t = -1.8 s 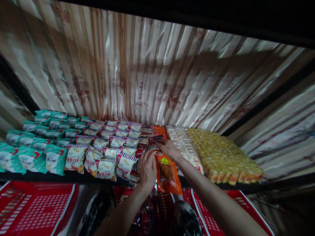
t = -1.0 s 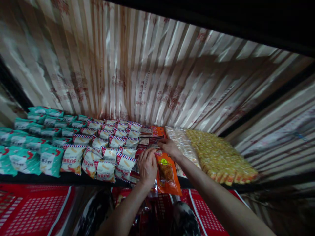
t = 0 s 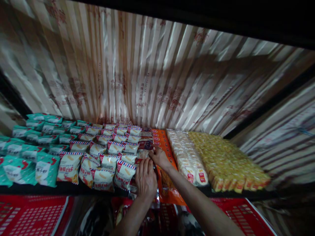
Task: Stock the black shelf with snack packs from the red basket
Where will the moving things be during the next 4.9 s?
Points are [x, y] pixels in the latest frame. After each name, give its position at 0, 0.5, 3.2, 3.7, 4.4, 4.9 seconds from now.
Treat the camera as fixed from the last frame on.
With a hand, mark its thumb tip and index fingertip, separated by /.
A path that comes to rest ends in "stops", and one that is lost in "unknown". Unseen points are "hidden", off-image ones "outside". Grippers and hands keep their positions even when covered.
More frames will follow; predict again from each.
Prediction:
dark red and silver snack pack: hidden hidden hidden outside [169, 202] [156, 147]
left hand: [151, 170]/[152, 161] [150, 176]/[153, 166] unknown
right hand: [151, 151]/[152, 145] [149, 152]/[150, 151] unknown

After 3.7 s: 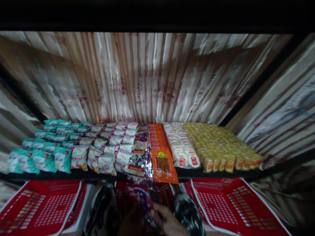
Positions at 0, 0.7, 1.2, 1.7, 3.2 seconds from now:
dark red and silver snack pack: [144, 205] [157, 174] [147, 135] [142, 132] [141, 133]
left hand: [146, 207]/[146, 203] [148, 182]/[146, 172] [154, 160]/[152, 145] [148, 150]/[145, 138] [145, 147]/[145, 141]
right hand: [150, 211]/[144, 215] [162, 182]/[163, 168] [151, 137]/[153, 132] [145, 133]/[147, 128] [142, 132]/[141, 132]

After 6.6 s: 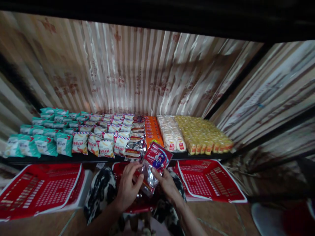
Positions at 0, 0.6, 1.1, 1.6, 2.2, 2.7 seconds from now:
dark red and silver snack pack: [154, 167] [147, 135] [140, 125] [137, 126] stops
left hand: [141, 174]/[142, 167] [145, 156]/[145, 143] [140, 140]/[140, 133] [140, 140]/[140, 133] [142, 141]/[141, 134] [144, 142]/[142, 134]
right hand: [153, 168]/[150, 165] [148, 135]/[148, 135] [142, 127]/[147, 121] [141, 127]/[142, 124] [137, 126]/[136, 124] [138, 126]/[137, 125]

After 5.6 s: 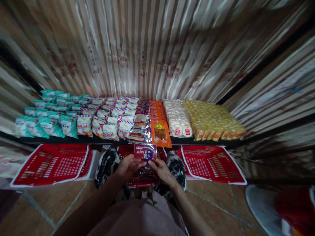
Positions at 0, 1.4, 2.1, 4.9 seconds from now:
dark red and silver snack pack: [145, 156] [143, 119] [141, 122] [140, 125]
left hand: [135, 154]/[138, 159] [137, 141]/[140, 133] [141, 137]/[140, 128] unknown
right hand: [148, 161]/[145, 162] [144, 119]/[148, 111] [143, 120]/[145, 115] unknown

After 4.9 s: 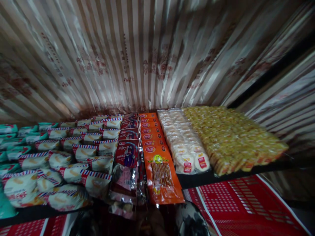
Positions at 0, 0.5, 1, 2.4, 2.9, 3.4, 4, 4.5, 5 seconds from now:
dark red and silver snack pack: hidden hidden outside [133, 133] [130, 125] [127, 124] stops

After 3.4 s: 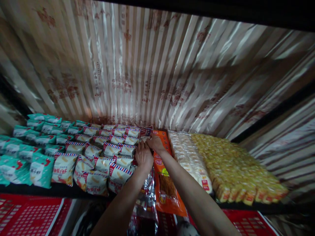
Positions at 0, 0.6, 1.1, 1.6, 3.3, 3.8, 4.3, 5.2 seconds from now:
right hand: [149, 140]/[149, 137] [147, 133]/[145, 133] [142, 134]/[141, 134] [144, 133]/[145, 134] unknown

